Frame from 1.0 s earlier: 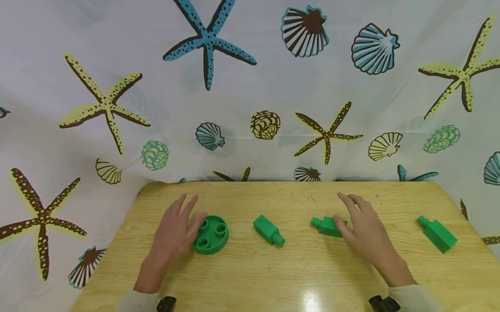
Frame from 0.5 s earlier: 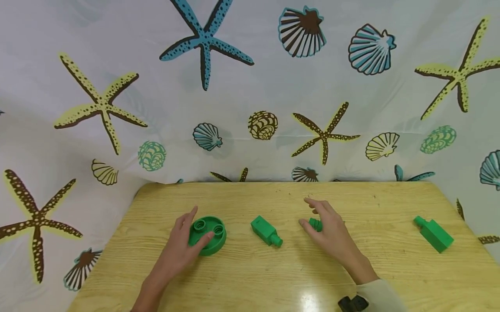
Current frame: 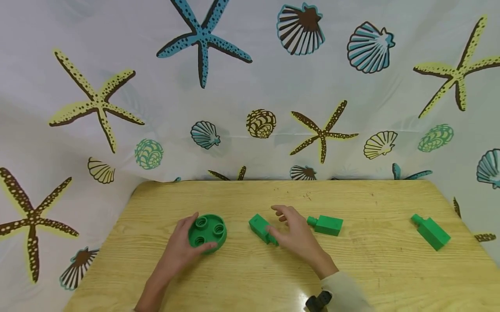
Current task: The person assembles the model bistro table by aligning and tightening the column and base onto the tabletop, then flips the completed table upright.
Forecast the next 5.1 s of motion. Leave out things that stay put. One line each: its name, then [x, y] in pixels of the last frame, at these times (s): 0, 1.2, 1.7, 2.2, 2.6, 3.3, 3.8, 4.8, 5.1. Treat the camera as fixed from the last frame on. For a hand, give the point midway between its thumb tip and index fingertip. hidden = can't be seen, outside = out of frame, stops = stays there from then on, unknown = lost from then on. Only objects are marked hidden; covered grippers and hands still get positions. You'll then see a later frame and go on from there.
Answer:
round green tabletop with three sockets: [208, 234] [241, 236] [253, 234] [259, 237] [263, 236] stops
green rectangular leg with threaded tip: [263, 229] [288, 230] [299, 226] [305, 219] [298, 220] [286, 229] [285, 231] [280, 234] [277, 235]
left hand: [199, 219] [226, 225] [238, 223] [241, 227] [245, 227] stops
right hand: [254, 210] [269, 211] [282, 210] [289, 206] [285, 209] [273, 216] [267, 219] stops

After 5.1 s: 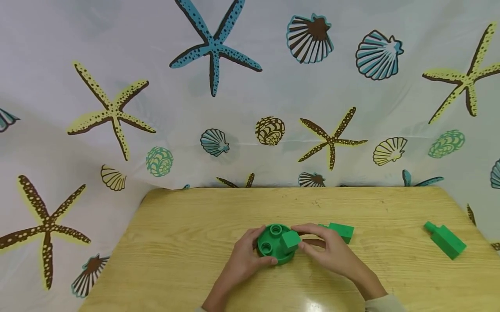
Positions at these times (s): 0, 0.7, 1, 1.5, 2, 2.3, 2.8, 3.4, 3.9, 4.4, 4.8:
right hand: [278, 228] [270, 232] [268, 231] [270, 229] [272, 227] [271, 227] [270, 220] [274, 221] [276, 223] [282, 227] [280, 231]

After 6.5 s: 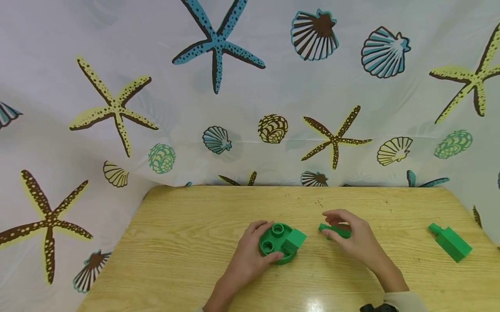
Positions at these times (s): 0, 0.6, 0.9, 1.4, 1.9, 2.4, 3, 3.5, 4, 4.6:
round green tabletop with three sockets: [277, 244] [283, 244] [282, 240] [284, 239] [284, 231] [286, 237] stops
green rectangular leg with threaded tip: [293, 242] [296, 240] [294, 242] [289, 244] [275, 233] [270, 233] stops
green rectangular leg with threaded tip: [337, 231] [340, 232] [340, 231] [339, 227] [337, 227] [328, 227] [323, 224] [311, 224] [304, 228] [302, 231]
left hand: [264, 228] [283, 228] [282, 230] [275, 230] [266, 223] [263, 223] [261, 219] stops
right hand: [303, 215] [322, 222] [321, 223] [320, 217] [319, 213] [313, 213] [306, 212] [296, 212] [290, 215] [285, 219]

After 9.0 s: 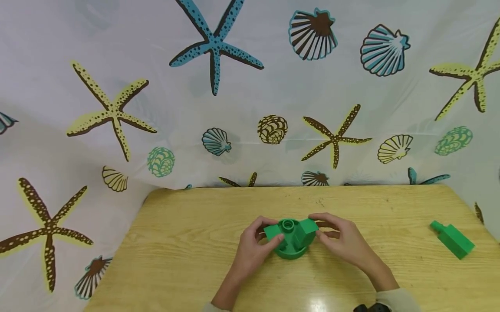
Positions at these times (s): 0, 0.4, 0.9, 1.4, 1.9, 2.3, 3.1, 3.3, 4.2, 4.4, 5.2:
round green tabletop with three sockets: [291, 240] [291, 239] [291, 240] [290, 240] [290, 239] [291, 239] [289, 237] stops
green rectangular leg with threaded tip: [273, 234] [273, 233] [273, 234] [273, 234] [273, 233] [274, 233] [272, 233] [269, 231] [269, 212] [271, 210] [279, 209]
green rectangular leg with threaded tip: [305, 232] [306, 233] [306, 236] [305, 237] [305, 236] [305, 236] [308, 235] [302, 239] [282, 236] [279, 236] [275, 235]
green rectangular leg with threaded tip: [453, 240] [453, 240] [453, 240] [453, 240] [453, 240] [453, 240] [453, 240] [453, 240] [453, 239] [449, 233] [406, 221]
left hand: [265, 222] [265, 221] [266, 222] [266, 221] [265, 219] [275, 220] [295, 222] [291, 225] [270, 224] stops
right hand: [293, 218] [294, 222] [290, 224] [287, 226] [287, 223] [303, 217] [380, 206] [399, 208] [424, 228] [420, 223] [377, 212]

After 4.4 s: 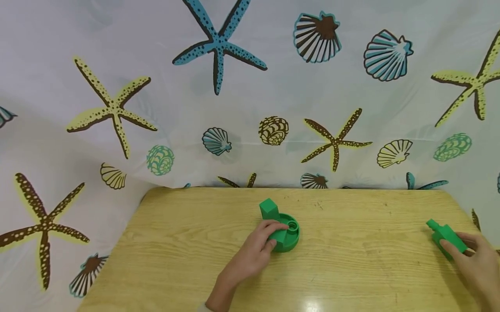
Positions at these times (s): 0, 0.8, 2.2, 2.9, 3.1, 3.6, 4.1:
green rectangular leg with threaded tip: [270, 211] [278, 211] [284, 213] stops
green rectangular leg with threaded tip: [448, 239] [406, 226] [355, 228] [337, 228] [333, 230] [317, 225] [314, 228]
right hand: [418, 228] [376, 216] [335, 214] [320, 213] [315, 215] [299, 211] [292, 212]

